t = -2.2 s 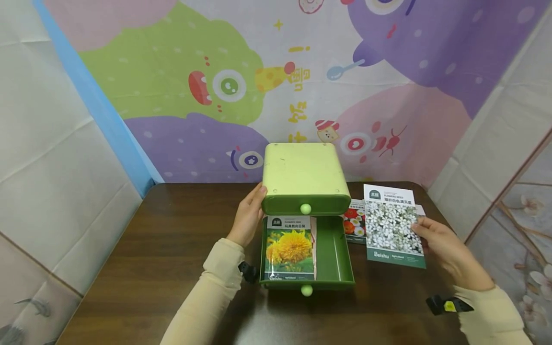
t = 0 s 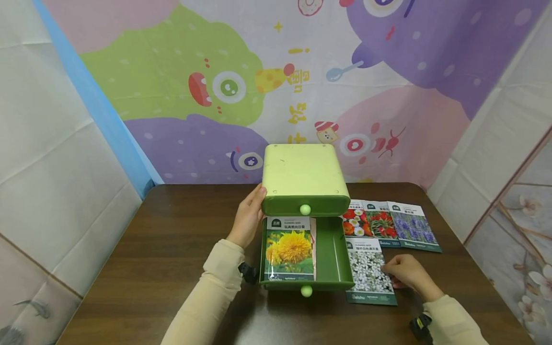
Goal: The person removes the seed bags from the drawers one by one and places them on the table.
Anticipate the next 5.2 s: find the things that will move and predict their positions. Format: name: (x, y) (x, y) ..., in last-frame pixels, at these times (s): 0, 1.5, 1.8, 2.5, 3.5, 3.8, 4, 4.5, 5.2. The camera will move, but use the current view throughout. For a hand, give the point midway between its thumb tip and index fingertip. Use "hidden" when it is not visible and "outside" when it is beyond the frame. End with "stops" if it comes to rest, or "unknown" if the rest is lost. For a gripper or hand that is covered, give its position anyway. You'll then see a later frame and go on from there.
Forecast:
white flower seed packet: (369, 271) (368, 252) stops
right hand: (377, 266) (323, 230) (307, 234) (295, 247) (300, 230) (304, 226) (306, 228) (302, 242) (304, 238)

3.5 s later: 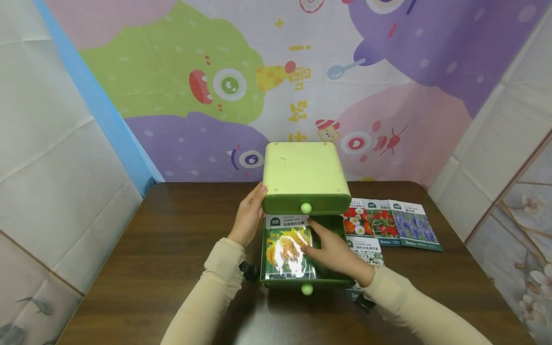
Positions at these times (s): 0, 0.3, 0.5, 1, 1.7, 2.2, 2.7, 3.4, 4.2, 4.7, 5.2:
yellow sunflower seed packet: (288, 247) (288, 248) (288, 248) (289, 247) (291, 246) (301, 244) (312, 256) (360, 256) (404, 253) (402, 265) hidden
right hand: (301, 229) (305, 225) (306, 227) (302, 240) (305, 236) (314, 234) (326, 245) (370, 244) (409, 250) (408, 260) unknown

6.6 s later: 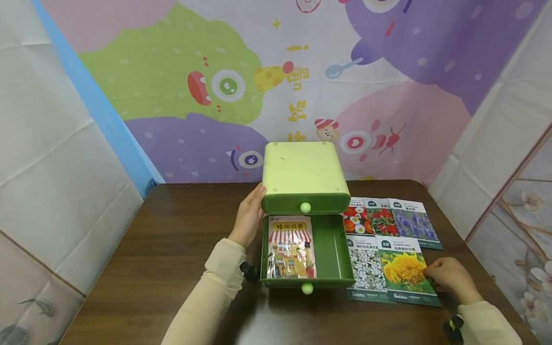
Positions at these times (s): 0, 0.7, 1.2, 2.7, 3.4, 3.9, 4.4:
right hand: (416, 270) (414, 258) (396, 228) (306, 238) (302, 242) (297, 239) (300, 232)

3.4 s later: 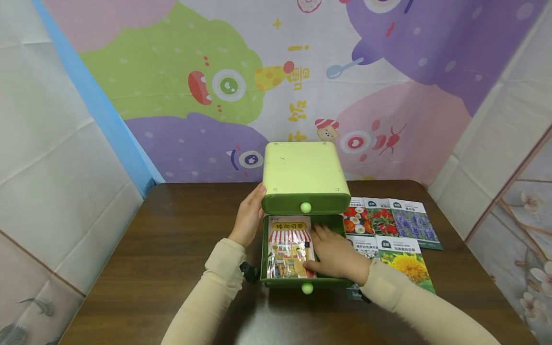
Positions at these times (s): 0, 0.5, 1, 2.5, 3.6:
pink illustrated seed packet: (290, 248) (289, 247) (289, 248) (296, 244) (338, 261)
right hand: (302, 242) (297, 239) (300, 232) (309, 234) (344, 243)

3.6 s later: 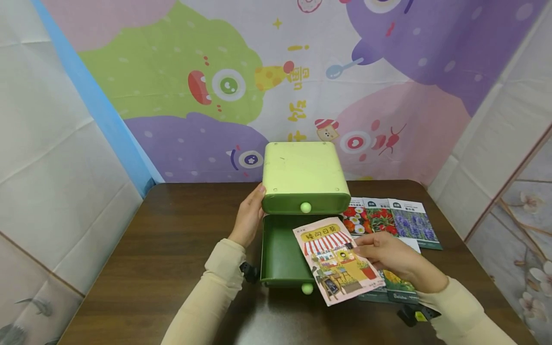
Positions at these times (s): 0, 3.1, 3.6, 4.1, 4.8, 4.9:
pink illustrated seed packet: (338, 261) (437, 272) (437, 273) stops
right hand: (343, 243) (449, 275) (450, 277) (441, 259) (389, 224) (377, 225)

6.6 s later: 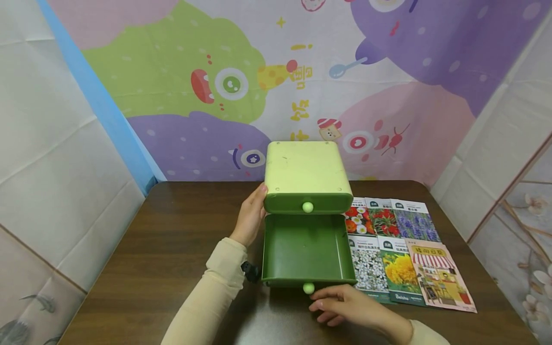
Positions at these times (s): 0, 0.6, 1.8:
right hand: (310, 293) (302, 284) unknown

